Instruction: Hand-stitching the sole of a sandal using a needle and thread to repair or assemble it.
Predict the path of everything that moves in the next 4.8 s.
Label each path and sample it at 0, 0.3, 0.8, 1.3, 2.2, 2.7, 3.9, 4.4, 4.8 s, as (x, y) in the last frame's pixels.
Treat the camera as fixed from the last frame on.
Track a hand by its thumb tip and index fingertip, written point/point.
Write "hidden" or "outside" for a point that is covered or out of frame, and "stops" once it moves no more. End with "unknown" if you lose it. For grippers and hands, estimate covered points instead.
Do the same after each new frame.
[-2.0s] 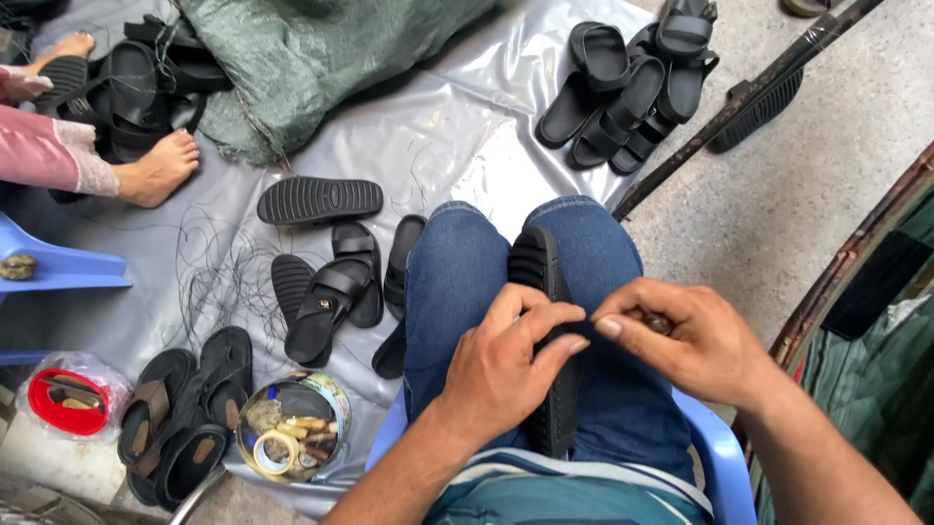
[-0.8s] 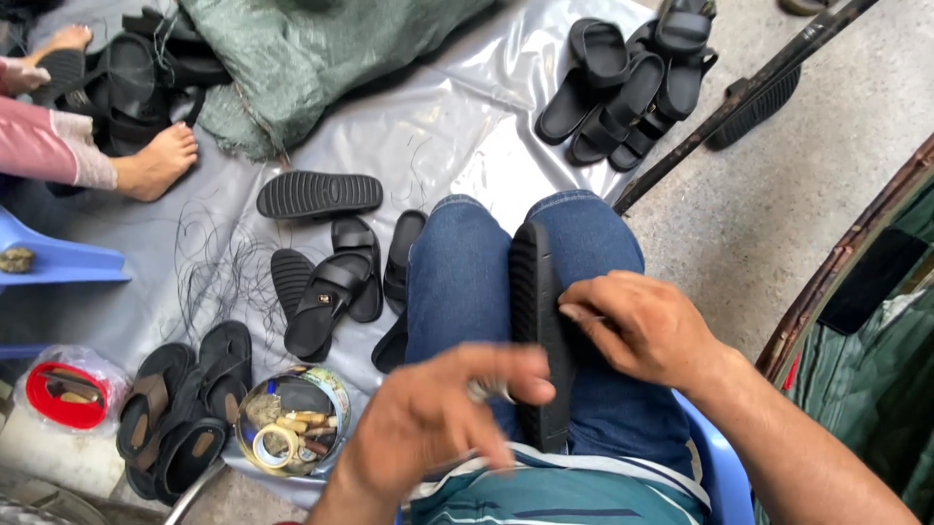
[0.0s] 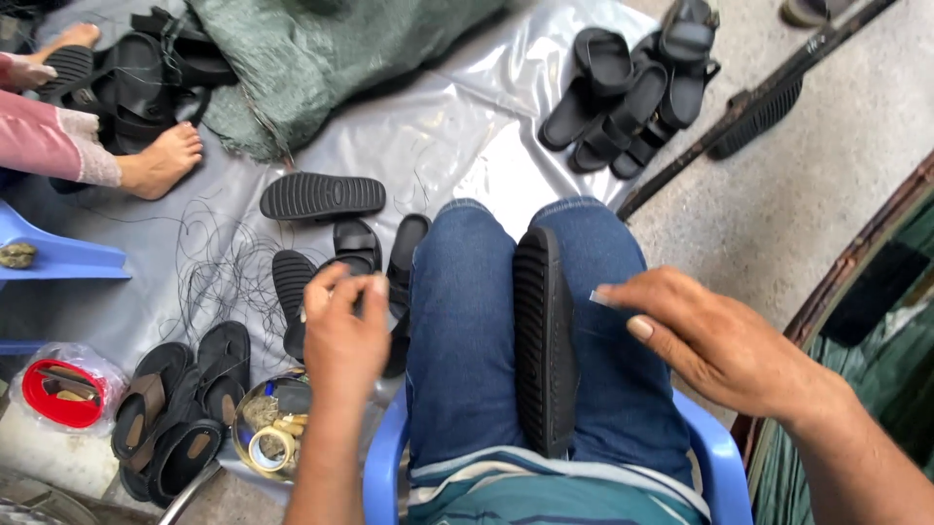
wooden-handled stitching awl: (642, 309) (611, 320) (614, 318) (611, 322) (601, 316) (614, 315) (653, 307) (650, 313) (607, 344)
thin black stitching thread: hidden hidden hidden hidden (532, 347) (550, 306) (583, 304) (575, 313) (537, 328)
left hand: (379, 285)/(377, 288) (559, 362)/(539, 323) (553, 350)/(538, 319) (556, 351)/(549, 326) (518, 367)/(528, 360) (522, 336)/(570, 291) (569, 317)/(575, 301) (553, 308)/(559, 303) (550, 363)/(553, 356)
right hand: (639, 329)/(596, 294) (617, 336)/(569, 309) (619, 332)/(564, 307) (604, 339)/(570, 308) (587, 330)/(568, 307) (613, 347)/(571, 303) (600, 311)/(597, 302) (594, 318)/(592, 317) (576, 348)/(594, 351)

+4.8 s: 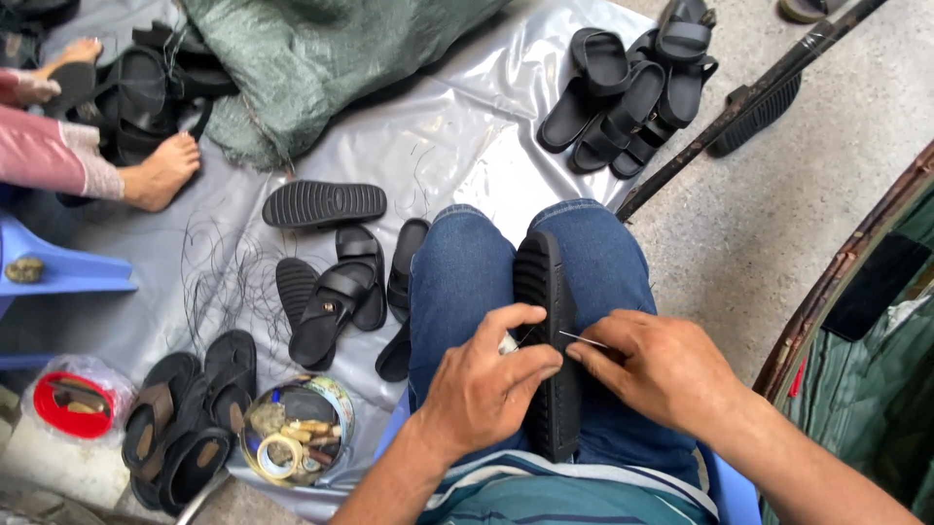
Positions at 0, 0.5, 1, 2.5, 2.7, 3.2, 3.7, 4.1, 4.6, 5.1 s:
wooden-handled stitching awl: (607, 347) (609, 331) (623, 329) (617, 317) (615, 324) (602, 312) (604, 313) (664, 299) (657, 313) (632, 343)
thin black stitching thread: (537, 332) (571, 311) (568, 310) hidden hidden hidden (542, 314) (586, 330) (600, 312) (573, 327)
left hand: (550, 368)/(553, 360) (515, 355)/(521, 309) (562, 396)/(533, 308) (558, 352)/(539, 321) (554, 349)/(543, 321) (562, 353)/(554, 320) (527, 330)/(541, 318) (536, 333)/(561, 288) (594, 334)/(579, 273) (553, 330)/(563, 324)
right hand: (576, 352)/(595, 354) (589, 342)/(578, 312) (585, 322)/(577, 315) (623, 328)/(561, 305) (602, 337)/(566, 303) (582, 319)/(572, 302) (588, 332)/(565, 305) (661, 327)/(605, 279) (666, 326)/(600, 289) (584, 345)/(582, 362)

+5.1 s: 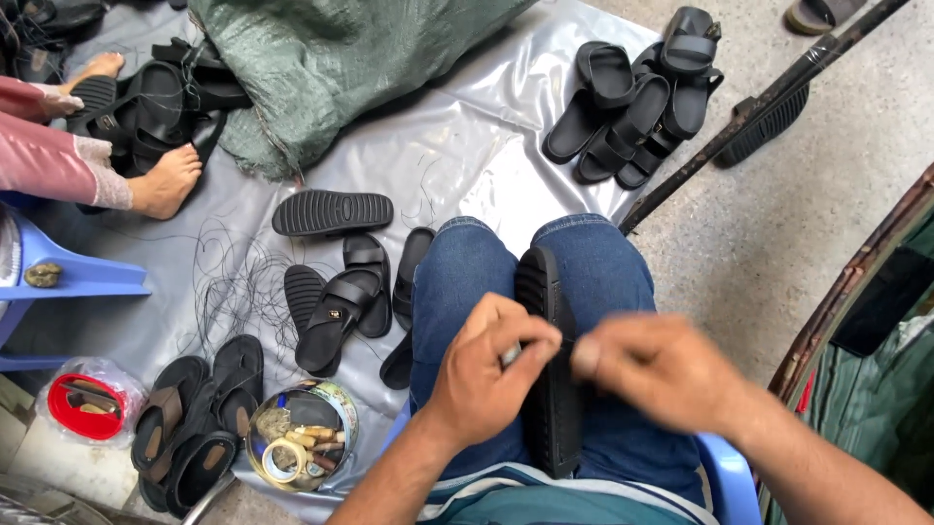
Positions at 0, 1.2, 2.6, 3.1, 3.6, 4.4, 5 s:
black sandal with ribbed sole: (550, 362) (547, 362) (547, 333) (545, 334) (556, 369) (545, 366) (545, 371)
wooden-handled stitching awl: (628, 357) (607, 328) hidden hidden (660, 461) (576, 471) (614, 349)
thin black stitching thread: (568, 341) (554, 316) hidden hidden hidden (589, 335) hidden
cigarette: hidden hidden hidden (734, 298) (695, 427) hidden hidden
left hand: (548, 345)/(558, 338) (552, 392)/(530, 320) (436, 306)/(431, 276) (575, 366)/(516, 276) (577, 385)/(523, 305) (542, 378)/(529, 339) (546, 367)/(538, 341)
right hand: (578, 359)/(578, 375) (573, 326)/(564, 314) unknown

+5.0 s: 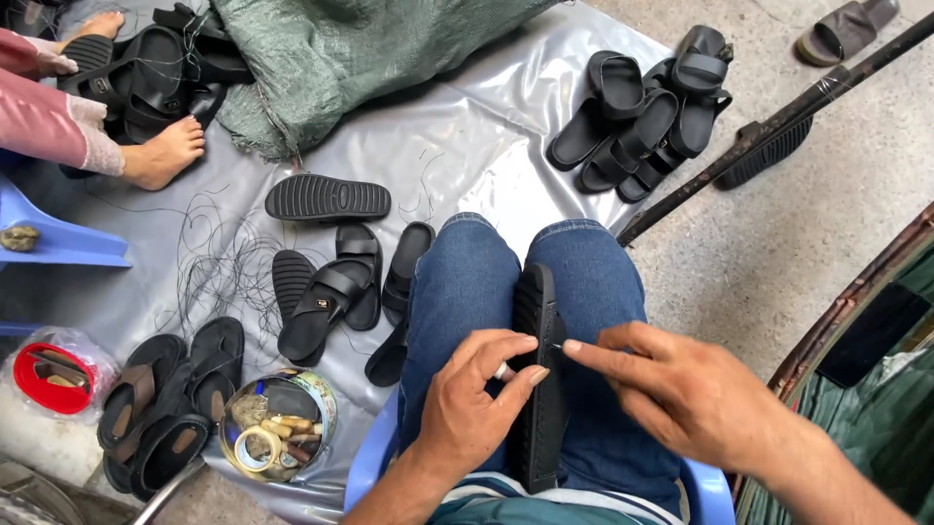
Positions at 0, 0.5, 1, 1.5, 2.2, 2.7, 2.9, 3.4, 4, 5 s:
wooden-handled stitching awl: (613, 360) (603, 344) (605, 343) (610, 356) (597, 339) (595, 340) (618, 349) (660, 351) (606, 365) (672, 301)
thin black stitching thread: hidden hidden hidden hidden (524, 366) (536, 329) (565, 332) (587, 349) (531, 348) (587, 335)
left hand: (540, 373)/(534, 345) (539, 367)/(531, 342) (539, 368)/(531, 343) (545, 371)/(542, 350) (495, 374)/(506, 360) (525, 349)/(534, 315) (512, 358)/(567, 315) (561, 347)/(569, 341) (533, 381)/(545, 371) (501, 366)/(532, 332)
right hand: (622, 387)/(567, 345) (606, 360)/(561, 333) (609, 355)/(557, 329) (602, 377)/(565, 331) (589, 356)/(570, 328) (583, 361)/(561, 332) (621, 382)/(569, 334) (639, 383)/(607, 291) (579, 375)/(584, 374) (641, 302)/(650, 311)

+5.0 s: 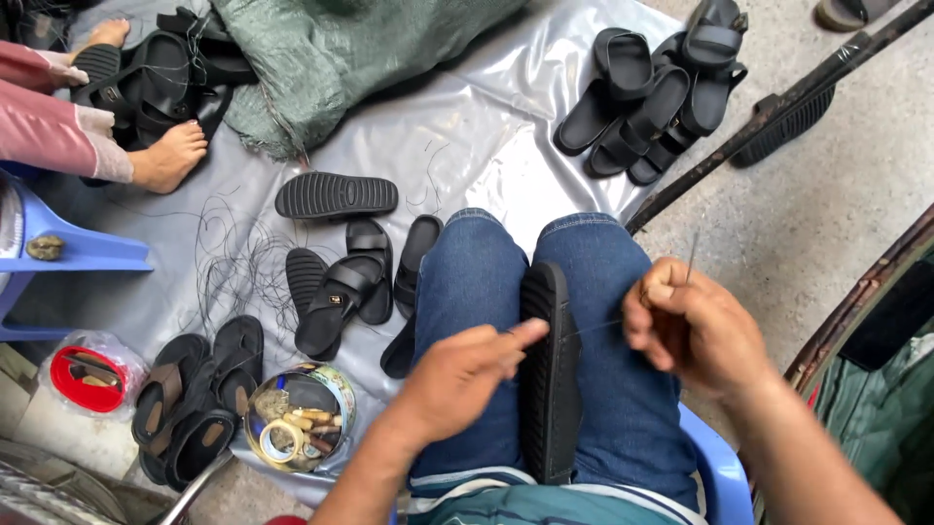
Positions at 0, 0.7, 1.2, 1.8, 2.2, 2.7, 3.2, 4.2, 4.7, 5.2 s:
wooden-handled stitching awl: (683, 292) (618, 329) (621, 332) (601, 329) (603, 327) (602, 326) (681, 318) (636, 306) (638, 278) (701, 310)
thin black stitching thread: (595, 327) hidden hidden hidden (521, 352) (533, 325) (601, 311) (576, 346) (566, 329) (470, 333)
left hand: (510, 360)/(539, 326) (557, 363)/(544, 337) (554, 365)/(542, 336) (560, 362)/(552, 341) (488, 369)/(500, 363) (523, 340)/(514, 311) (585, 367)/(572, 293) (509, 353)/(513, 308) (551, 393)/(530, 300) (361, 266)/(395, 290)
right hand: (650, 293)/(660, 302) (625, 343)/(567, 316) (626, 353)/(568, 318) (594, 342)/(568, 319) (600, 347)/(567, 319) (594, 349)/(562, 315) (689, 344)/(618, 285) (596, 323)/(601, 337) (610, 288)/(616, 300) (679, 310)/(649, 296)

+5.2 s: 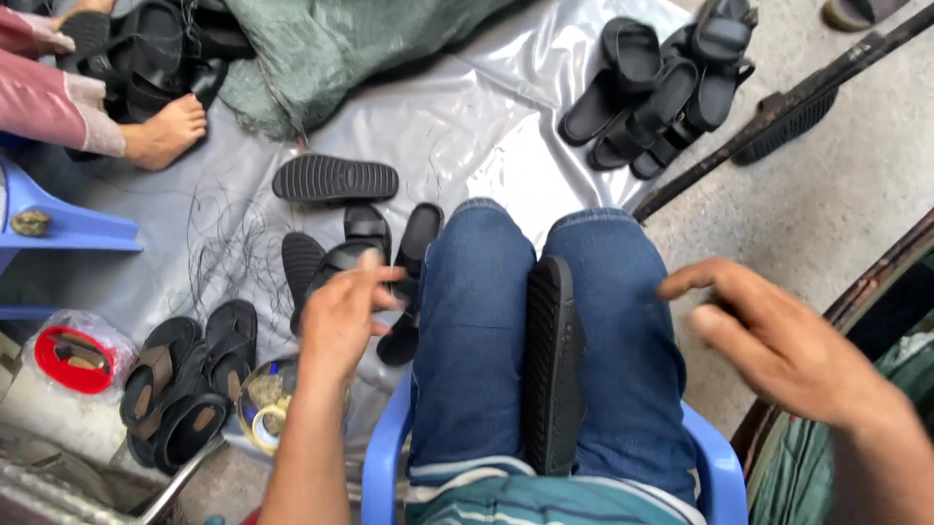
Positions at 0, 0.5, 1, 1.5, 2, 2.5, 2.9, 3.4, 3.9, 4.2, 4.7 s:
wooden-handled stitching awl: (715, 309) (633, 320) (630, 318) (623, 322) (613, 318) (612, 319) (662, 318) (693, 340) (622, 346) (673, 266) (650, 246)
thin black stitching thread: (482, 327) hidden hidden hidden (553, 337) (540, 311) (594, 303) (613, 323) (549, 326) (612, 330) (545, 326)
left hand: (372, 256)/(404, 282) (570, 357)/(553, 325) (564, 356)/(552, 327) (562, 355)/(556, 335) (544, 353)/(546, 332) (533, 324)/(523, 297) (558, 347)/(579, 295) (588, 329)/(594, 314) (565, 364)/(570, 353) (532, 361)/(548, 369) (535, 347)/(554, 313)
right hand: (694, 309)/(662, 294) (636, 332)/(579, 307) (639, 334)/(573, 307) (627, 337)/(579, 316) (603, 331)/(586, 311) (607, 336)/(580, 306) (670, 355)/(608, 296) (661, 372)/(635, 266) (602, 359)/(605, 354) (635, 269)/(624, 285) (616, 260)/(624, 266)

